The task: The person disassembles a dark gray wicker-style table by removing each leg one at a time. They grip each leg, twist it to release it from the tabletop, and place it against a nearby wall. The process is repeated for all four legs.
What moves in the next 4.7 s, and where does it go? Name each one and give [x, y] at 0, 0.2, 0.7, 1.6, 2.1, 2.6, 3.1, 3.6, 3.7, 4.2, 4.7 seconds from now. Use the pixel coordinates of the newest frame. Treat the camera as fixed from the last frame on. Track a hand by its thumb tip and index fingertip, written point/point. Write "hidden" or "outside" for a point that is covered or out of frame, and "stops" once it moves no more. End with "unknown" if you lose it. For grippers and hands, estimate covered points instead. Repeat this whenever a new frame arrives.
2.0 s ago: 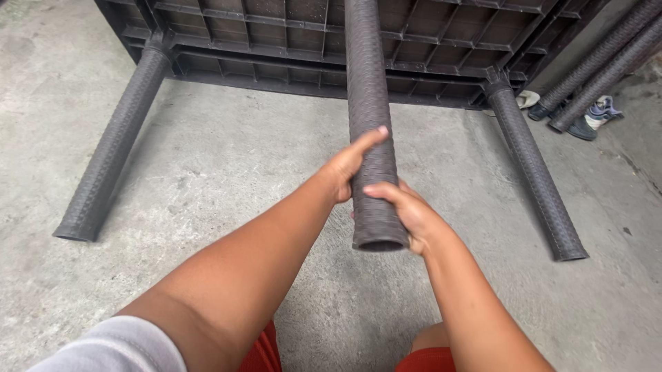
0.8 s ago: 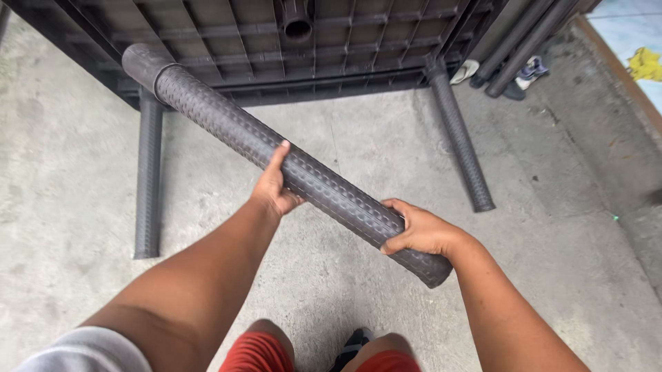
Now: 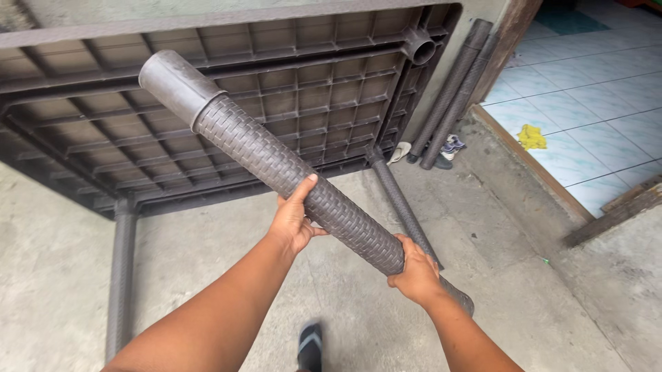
dark gray wicker-style table leg: [310, 191] [340, 150] [424, 139] [493, 109] [492, 102] [488, 108] [481, 124] [479, 122] [481, 121] stops
left hand: [314, 178]/[297, 182] [383, 158]/[352, 150] [466, 124]/[437, 112] [521, 80]/[503, 73] [515, 68]/[489, 63] [486, 62]/[471, 66] [477, 65]/[466, 70] [480, 63]/[468, 69] [480, 61]/[469, 67] [482, 54]/[472, 60] [475, 45]/[463, 46]
right hand: [391, 284]/[397, 234] [404, 226]/[419, 186] [465, 137]/[480, 108] [505, 63]/[527, 55] [512, 30]/[531, 28] [498, 58]/[515, 48] [490, 78]/[506, 69] [489, 69]/[507, 60] [491, 67]/[508, 57] [490, 61]/[506, 52] [470, 47]/[478, 39]

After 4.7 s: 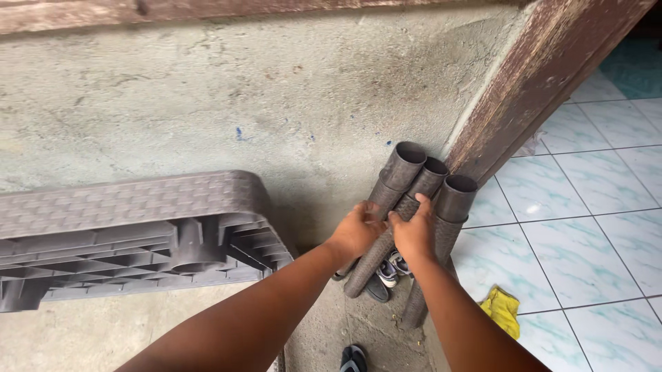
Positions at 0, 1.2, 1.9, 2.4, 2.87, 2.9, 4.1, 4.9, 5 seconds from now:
left hand: [385, 226]/[374, 208] outside outside outside outside outside outside outside outside
right hand: [390, 213]/[419, 194] outside/[221, 337] outside outside outside outside outside outside outside

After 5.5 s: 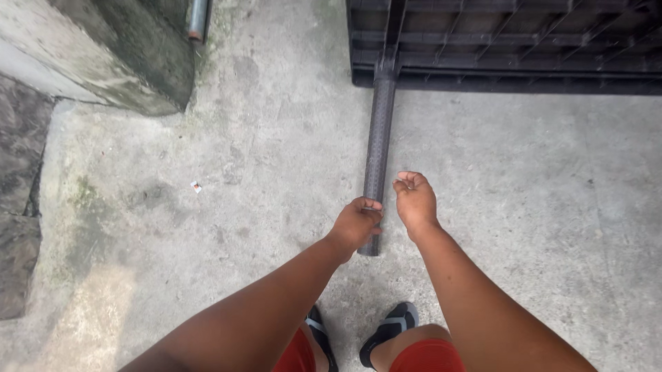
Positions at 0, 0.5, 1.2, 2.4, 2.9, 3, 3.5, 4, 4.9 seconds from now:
dark gray wicker-style table leg: [378, 163] [378, 163] [376, 168] [366, 183] [356, 182] [359, 181] [370, 181] stops
left hand: [380, 215]/[381, 210] [362, 224]/[363, 219] [359, 224]/[359, 222] [355, 236]/[362, 234] [348, 227]/[369, 234] [352, 228]/[371, 235] [370, 244]/[376, 240] [369, 240]/[370, 239] [364, 234]/[373, 239]
right hand: [397, 182]/[401, 176] [376, 210]/[389, 205] [359, 227]/[384, 218] [345, 229]/[364, 224] [344, 228]/[365, 225] [346, 226]/[368, 224] [349, 224]/[364, 221] [345, 223]/[354, 220] [346, 221]/[374, 204]

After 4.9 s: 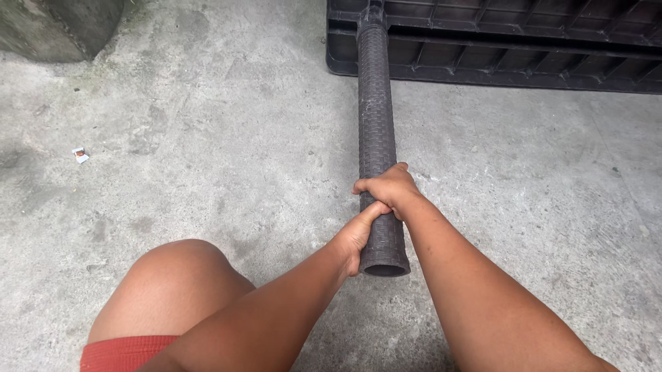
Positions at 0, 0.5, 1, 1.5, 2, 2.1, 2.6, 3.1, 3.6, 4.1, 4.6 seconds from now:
left hand: [390, 205]/[397, 221] [395, 204]/[398, 219] [380, 189]/[400, 221] [385, 190]/[396, 217] [389, 194]/[392, 219] [382, 194]/[393, 217] [402, 223]/[384, 220] [405, 234]/[373, 223] [379, 201]/[389, 222] [392, 197]/[399, 218] [395, 202]/[396, 224]
right hand: [356, 191]/[394, 172] [357, 188]/[389, 179] [353, 184]/[394, 171] [357, 185]/[393, 175] [358, 182]/[391, 176] [360, 179]/[397, 172] [361, 191]/[398, 172] [363, 188]/[387, 181] [367, 173]/[374, 186] [362, 178]/[393, 171] [367, 178]/[388, 177]

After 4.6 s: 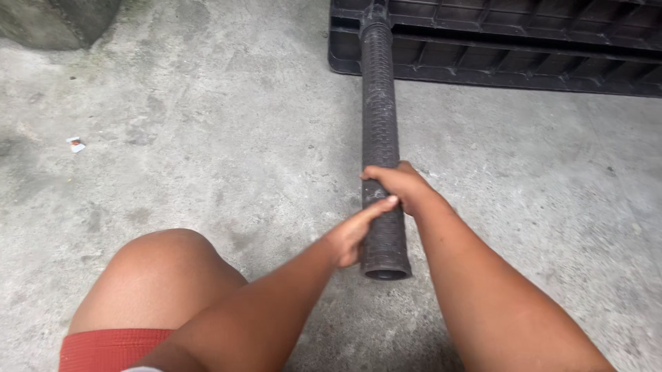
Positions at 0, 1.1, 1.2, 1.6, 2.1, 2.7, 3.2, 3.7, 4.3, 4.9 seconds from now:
dark gray wicker-style table leg: [381, 145] [377, 147] [372, 144] [369, 145] [371, 140] [375, 147] [365, 142] [386, 153] [360, 164] [371, 132]
left hand: [394, 200]/[395, 222] [374, 186]/[391, 212] [372, 188]/[390, 202] [397, 207]/[390, 214] [369, 179]/[383, 195] [402, 197]/[388, 208] [358, 172]/[385, 188] [418, 218]/[371, 216] [338, 203]/[351, 213] [334, 203]/[339, 211]
right hand: [365, 175]/[386, 174] [357, 178]/[382, 178] [351, 172]/[398, 160] [351, 179]/[380, 166] [354, 162]/[370, 171] [366, 171]/[371, 177] [341, 164]/[379, 160] [393, 179]/[372, 187] [353, 205]/[361, 201] [344, 196]/[371, 169]

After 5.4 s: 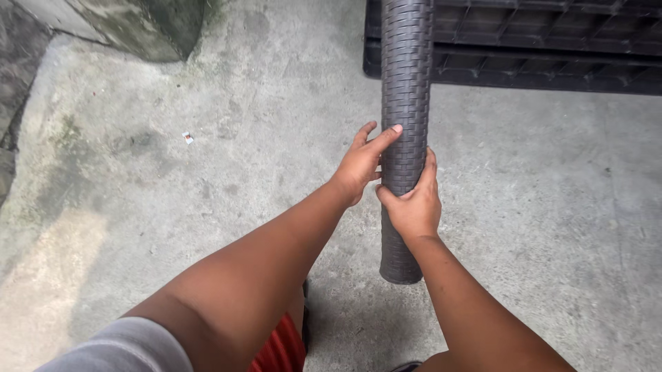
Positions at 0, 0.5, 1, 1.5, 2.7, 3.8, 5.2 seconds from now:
dark gray wicker-style table leg: [405, 119] outside outside hidden outside outside outside
left hand: [396, 129]/[371, 125] outside unknown
right hand: [378, 188]/[428, 146] [592, 232]/outside outside unknown

